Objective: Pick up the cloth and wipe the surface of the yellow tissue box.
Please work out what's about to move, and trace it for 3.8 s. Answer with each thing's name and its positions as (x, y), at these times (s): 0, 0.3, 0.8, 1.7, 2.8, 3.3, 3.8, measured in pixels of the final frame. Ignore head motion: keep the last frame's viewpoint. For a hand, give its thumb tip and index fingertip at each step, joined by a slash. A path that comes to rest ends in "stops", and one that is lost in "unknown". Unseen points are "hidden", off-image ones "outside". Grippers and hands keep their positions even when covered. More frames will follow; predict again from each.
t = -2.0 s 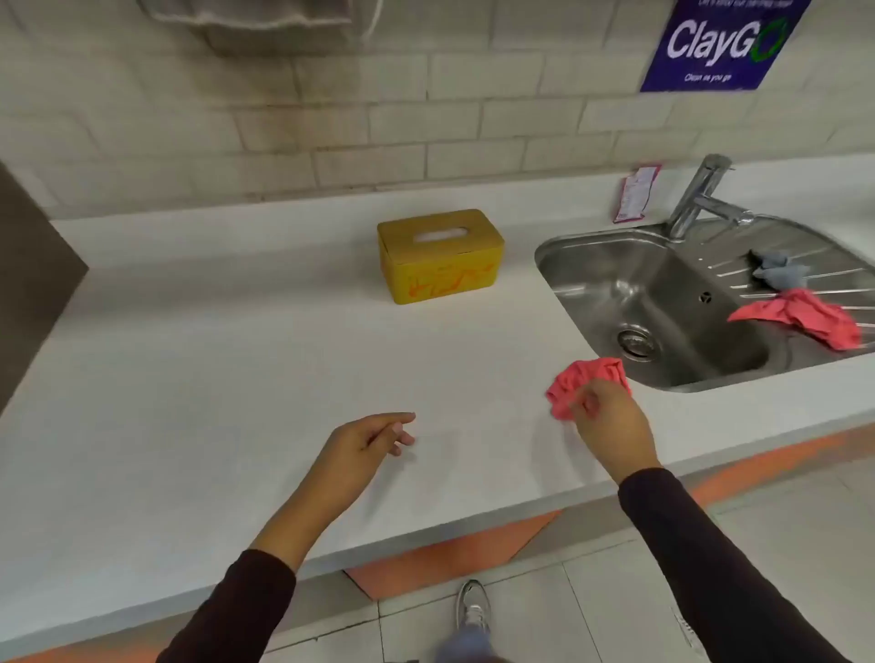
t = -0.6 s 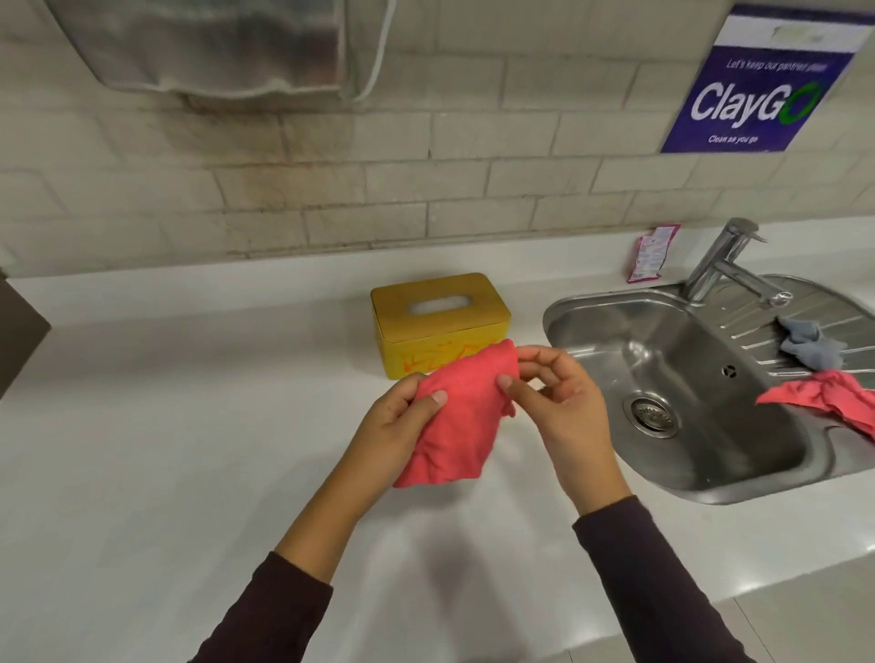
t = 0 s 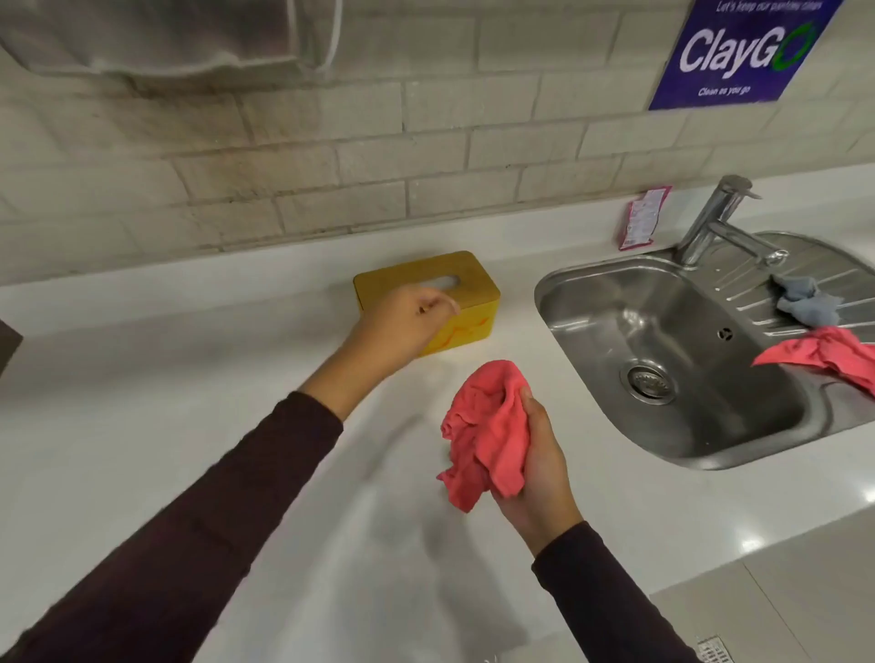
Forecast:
pink-red cloth: (487, 433) (520, 445) (521, 461) (411, 428) (411, 447) (387, 452) (378, 448)
yellow tissue box: (435, 299) (429, 305) (398, 354) (327, 471) stops
left hand: (459, 309)/(469, 320) (445, 315)/(435, 288) (406, 360)/(404, 329) (316, 415)/(338, 397) (311, 408)/(335, 394) stops
right hand: (519, 386)/(463, 393) (548, 397)/(502, 402) (546, 418)/(525, 417) (413, 421)/(395, 382) (414, 442)/(393, 407) (393, 449)/(367, 416) (381, 440)/(362, 403)

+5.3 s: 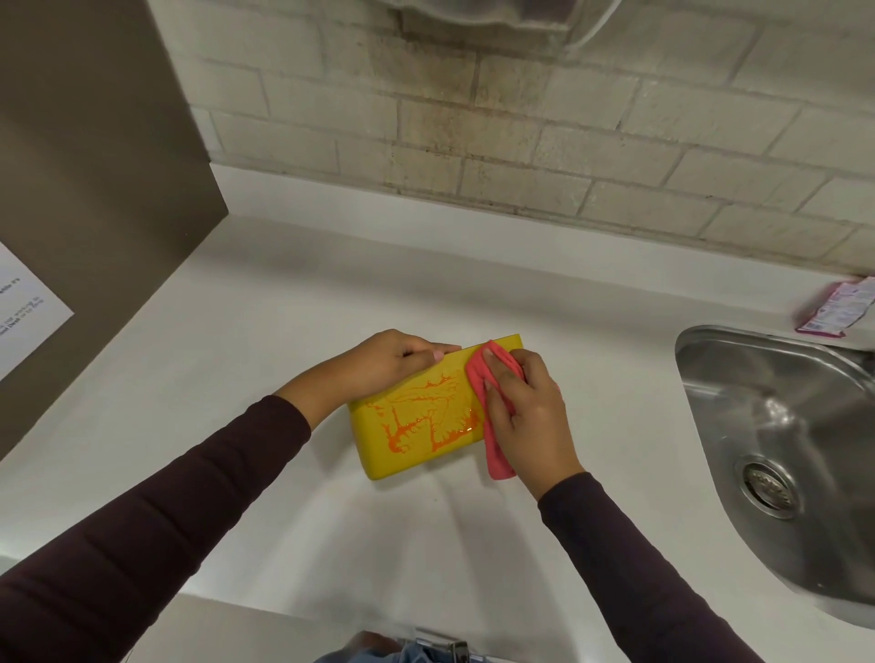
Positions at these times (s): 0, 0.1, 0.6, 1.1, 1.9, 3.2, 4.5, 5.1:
pink-red cloth: (487, 396) (478, 397) (488, 402) (484, 406) (459, 414) (468, 417) (451, 415) (442, 419)
right hand: (490, 382)/(483, 347) (479, 386)/(472, 350) (489, 392)/(482, 356) (488, 398)/(482, 363) (463, 413)/(456, 378) (473, 418)/(470, 382) (453, 407)/(456, 378) (446, 407)/(446, 378)

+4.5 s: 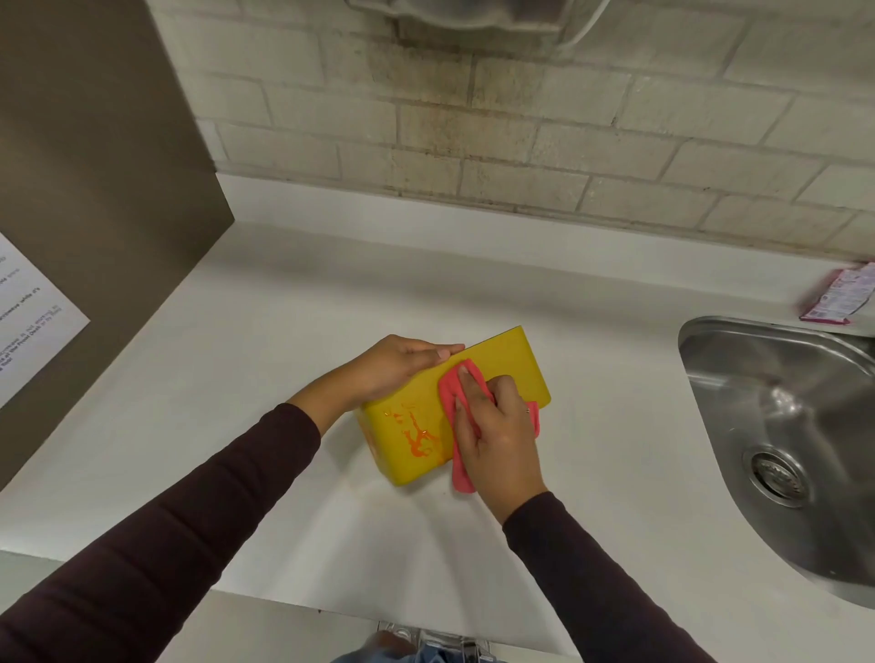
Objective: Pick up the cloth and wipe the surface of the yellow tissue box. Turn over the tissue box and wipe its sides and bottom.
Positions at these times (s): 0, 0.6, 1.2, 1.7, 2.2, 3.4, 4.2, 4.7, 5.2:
pink-red cloth: (457, 407) (448, 411) (430, 415) (405, 427) (484, 406) (475, 397) (519, 398) (539, 488) (475, 508)
yellow tissue box: (450, 406) (450, 407) (450, 404) (453, 400) (447, 404) (449, 402) (448, 404) (453, 397) (423, 370)
left hand: (450, 350)/(466, 345) (448, 358)/(461, 353) (450, 354)/(463, 350) (451, 357)/(464, 354) (454, 350)/(465, 347) (450, 353)/(465, 346) (452, 354)/(466, 346) (443, 356)/(458, 331) (438, 298)/(438, 297)
right hand: (458, 399)/(460, 371) (451, 399)/(451, 371) (432, 400)/(429, 371) (403, 447)/(395, 410) (479, 396)/(480, 374) (473, 383)/(472, 365) (522, 371)/(522, 350) (538, 440)/(531, 442) (468, 470)/(456, 470)

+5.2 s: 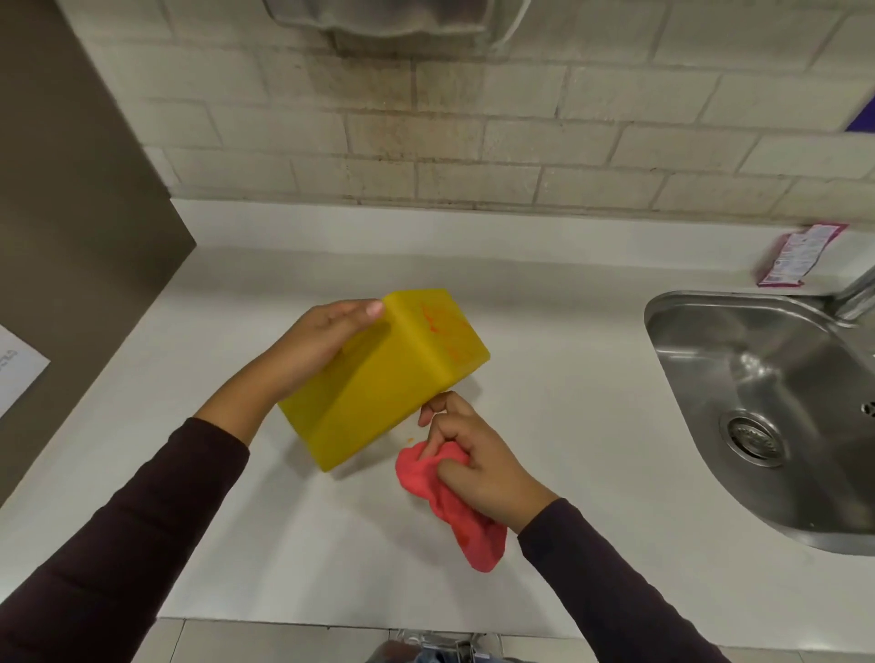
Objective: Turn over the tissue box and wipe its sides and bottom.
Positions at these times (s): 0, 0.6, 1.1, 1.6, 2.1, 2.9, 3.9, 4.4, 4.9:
pink-red cloth: (450, 503) (501, 423) (403, 347) (390, 346) (402, 362) (373, 344) (387, 363) (377, 372) (335, 371)
yellow tissue box: (386, 375) (374, 365) (349, 359) (342, 362) (356, 357) (348, 355) stops
left hand: (390, 302)/(395, 301) (332, 304)/(365, 312) (326, 304)/(353, 303) (318, 305)/(342, 306) (326, 310)/(350, 321) (322, 299)/(336, 323) (320, 303)/(344, 307) (315, 297)/(339, 304) (314, 300)/(338, 324)
right hand: (440, 467)/(427, 468) (490, 372)/(474, 361) (408, 322)/(387, 292) (382, 318)/(367, 292) (396, 336)/(381, 308) (363, 313)/(357, 291) (374, 334)/(370, 313) (371, 351)/(360, 326) (327, 344)/(312, 316)

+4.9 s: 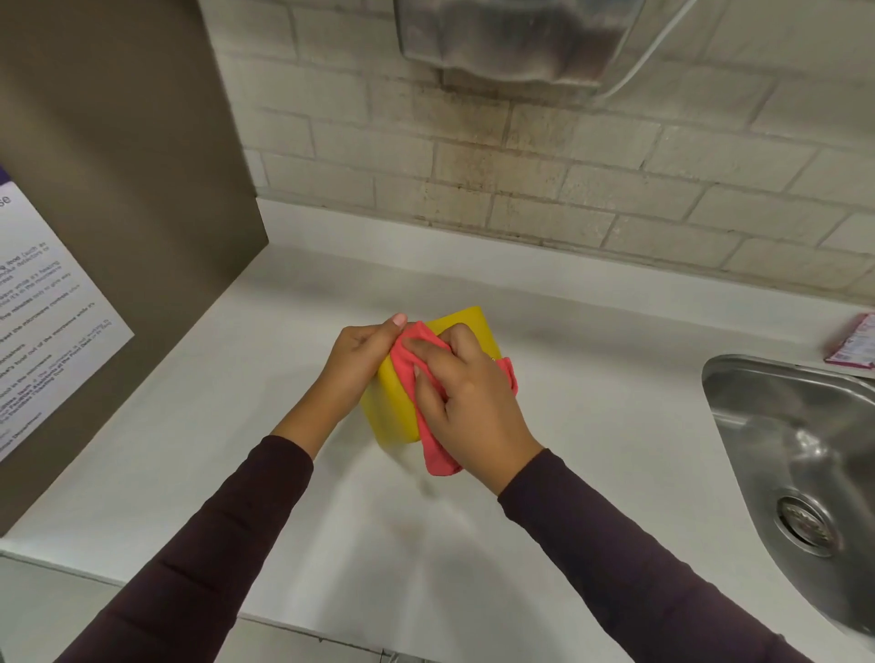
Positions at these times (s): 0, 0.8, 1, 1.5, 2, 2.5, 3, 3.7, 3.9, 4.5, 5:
pink-red cloth: (420, 390) (439, 372) (429, 410) (463, 358) (482, 427) (511, 466) (471, 464) (486, 332) (422, 337) (413, 347) (399, 342)
yellow tissue box: (425, 375) (425, 371) (431, 365) (425, 371) (433, 369) (440, 382) (434, 393) (376, 398) (340, 392) (336, 390) (341, 376)
left hand: (401, 316)/(422, 344) (399, 310)/(425, 321) (393, 301)/(417, 317) (396, 307)/(423, 319) (400, 307)/(422, 318) (505, 301)/(476, 318) (452, 326)/(421, 349) (317, 383)/(344, 358) (293, 373)/(329, 349) (302, 365)/(325, 347) (303, 349)/(320, 341)
right hand: (416, 363)/(405, 333) (438, 380)/(419, 356) (425, 417)/(401, 399) (459, 354)/(445, 334) (477, 441)/(456, 419) (501, 446)/(488, 417) (462, 483)/(439, 432) (480, 349)/(476, 318) (408, 359)/(414, 330) (412, 356)/(423, 324) (412, 359)/(410, 330)

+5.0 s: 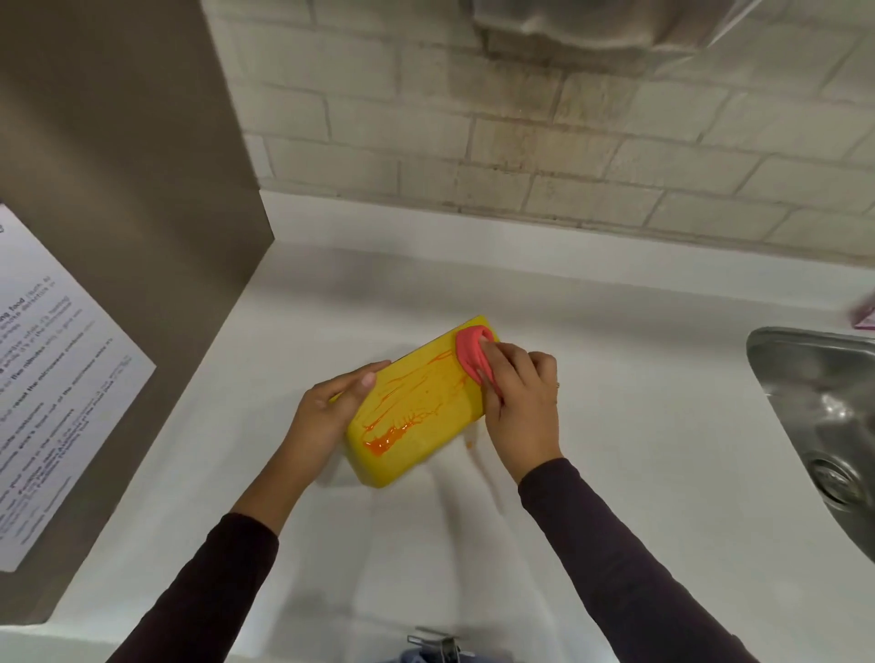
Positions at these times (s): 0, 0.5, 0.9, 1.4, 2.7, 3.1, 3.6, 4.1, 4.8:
pink-red cloth: (474, 355) (471, 365) (492, 385) (489, 392) (479, 375) (461, 394) (423, 417) (415, 408) (398, 420)
left hand: (375, 375)/(391, 363) (378, 384)/(394, 367) (386, 390)/(402, 371) (386, 388)/(400, 370) (381, 392)/(404, 374) (383, 395)/(407, 378) (374, 385)/(401, 371) (367, 378)/(396, 366) (364, 373)/(397, 366)
right hand: (493, 374)/(484, 340) (482, 359)/(475, 323) (501, 361)/(493, 329) (489, 372)/(489, 345) (480, 345)/(483, 320) (460, 388)/(455, 355) (418, 413)/(411, 376) (412, 395)/(406, 360) (389, 407)/(379, 374)

